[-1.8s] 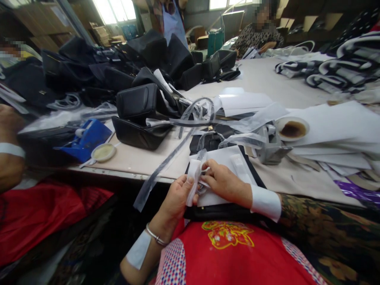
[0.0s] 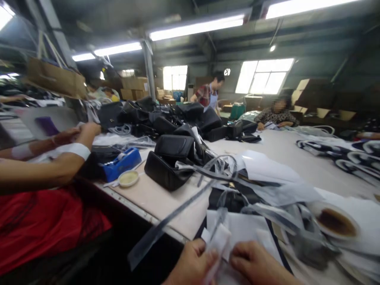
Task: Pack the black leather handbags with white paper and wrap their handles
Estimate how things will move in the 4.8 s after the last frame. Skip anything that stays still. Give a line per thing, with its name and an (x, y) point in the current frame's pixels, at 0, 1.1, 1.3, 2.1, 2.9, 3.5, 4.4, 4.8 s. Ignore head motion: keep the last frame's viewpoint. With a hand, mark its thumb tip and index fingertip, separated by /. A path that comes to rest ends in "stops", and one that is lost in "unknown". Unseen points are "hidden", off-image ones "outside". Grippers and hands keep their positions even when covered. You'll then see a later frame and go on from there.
black handbag strap in translucent wrap with white padding: (218, 245) (215, 246) (216, 253) (220, 249) (220, 250) (222, 250) stops
left hand: (219, 248)/(219, 256) (228, 256)/(224, 270) (226, 259)/(226, 267) (229, 255)/(228, 262) (230, 254)/(228, 268) (230, 252)/(228, 260) (235, 255)/(225, 249) (233, 256)/(224, 247)
right hand: (232, 264)/(237, 279) (220, 245)/(222, 254) (217, 245)/(221, 254) (219, 246)/(225, 256) (226, 259)/(227, 258) (231, 264)/(224, 253) (332, 235)/(338, 242) (331, 261)/(344, 276)

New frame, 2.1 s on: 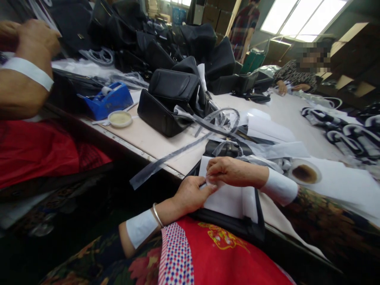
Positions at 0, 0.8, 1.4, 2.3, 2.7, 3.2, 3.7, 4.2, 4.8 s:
black handbag strap in translucent wrap with white padding: (209, 182) (209, 182) (211, 182) (215, 181) (212, 182) (217, 183) (214, 184) (214, 183) (213, 181)
left hand: (216, 186)/(212, 190) (218, 185)/(212, 193) (218, 184)/(213, 189) (222, 186)/(212, 182) (219, 187)/(211, 181) (214, 188)/(215, 189) (212, 190)/(213, 185) (210, 188)/(212, 181) (214, 187)/(214, 185)
right hand: (209, 180)/(213, 186) (214, 188)/(214, 188) (218, 191)/(212, 185) (300, 180)/(302, 184) (288, 194)/(292, 202) (216, 188)/(216, 197) (214, 184)/(218, 197) (213, 189)/(216, 196) (215, 187)/(216, 190)

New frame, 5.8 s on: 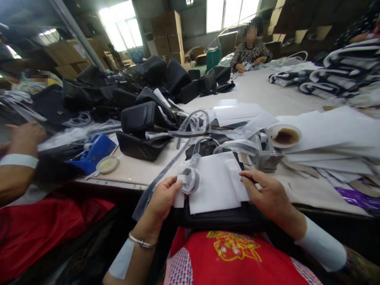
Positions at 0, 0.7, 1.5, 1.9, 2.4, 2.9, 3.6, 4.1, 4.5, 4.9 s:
black handbag strap in translucent wrap with white padding: (188, 180) (187, 183) hidden hidden hidden hidden (198, 184) stops
black handbag strap in translucent wrap with white padding: (237, 146) (237, 146) (205, 152) (191, 153) (224, 158) (212, 144) (231, 163) (230, 160) (206, 139) (211, 148)
left hand: (186, 181)/(189, 179) (180, 173)/(182, 174) (238, 162)/(234, 161) (165, 125)/(168, 125) (236, 152)/(235, 154) (212, 133)/(217, 133) (194, 88)/(198, 84) (233, 144)/(228, 154) (222, 156)/(225, 156) (224, 168)/(226, 172)
right hand: (243, 179)/(238, 176) (254, 176)/(251, 165) (213, 146)/(213, 150) (225, 194)/(224, 188) (232, 120)/(222, 129) (215, 153)/(217, 167) (266, 226)/(276, 242) (236, 182)/(241, 193) (241, 155)/(231, 173) (228, 168)/(221, 172)

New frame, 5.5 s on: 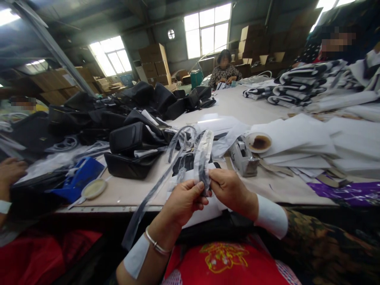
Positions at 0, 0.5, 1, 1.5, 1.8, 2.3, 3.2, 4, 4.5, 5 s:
black handbag strap in translucent wrap with white padding: (202, 168) (207, 167) (204, 169) (199, 170) (205, 170) (200, 170) (206, 176) (203, 179) (205, 183) (202, 176)
left hand: (207, 182)/(206, 188) (211, 189)/(214, 196) (209, 185)/(208, 195) (207, 190)/(208, 197) (212, 193)/(215, 199) (207, 188)/(207, 194) (214, 194)/(216, 201) (210, 188)/(212, 195) (202, 176)/(197, 191) unknown
right hand: (211, 178)/(207, 184) (208, 180)/(216, 191) (208, 192)/(214, 197) (209, 195)/(211, 203) (208, 192)/(211, 198) (208, 197)/(213, 202) (209, 183)/(216, 191) (206, 180)/(213, 194) (205, 185)/(209, 195) (208, 187)/(214, 193)

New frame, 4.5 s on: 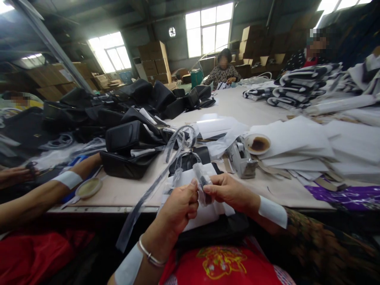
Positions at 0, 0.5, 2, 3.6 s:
black handbag strap in translucent wrap with white padding: (202, 185) (200, 178) (200, 183) (190, 186)
right hand: (202, 188)/(206, 198) (206, 189)/(212, 195) (212, 201)/(213, 204) (211, 200)/(195, 192)

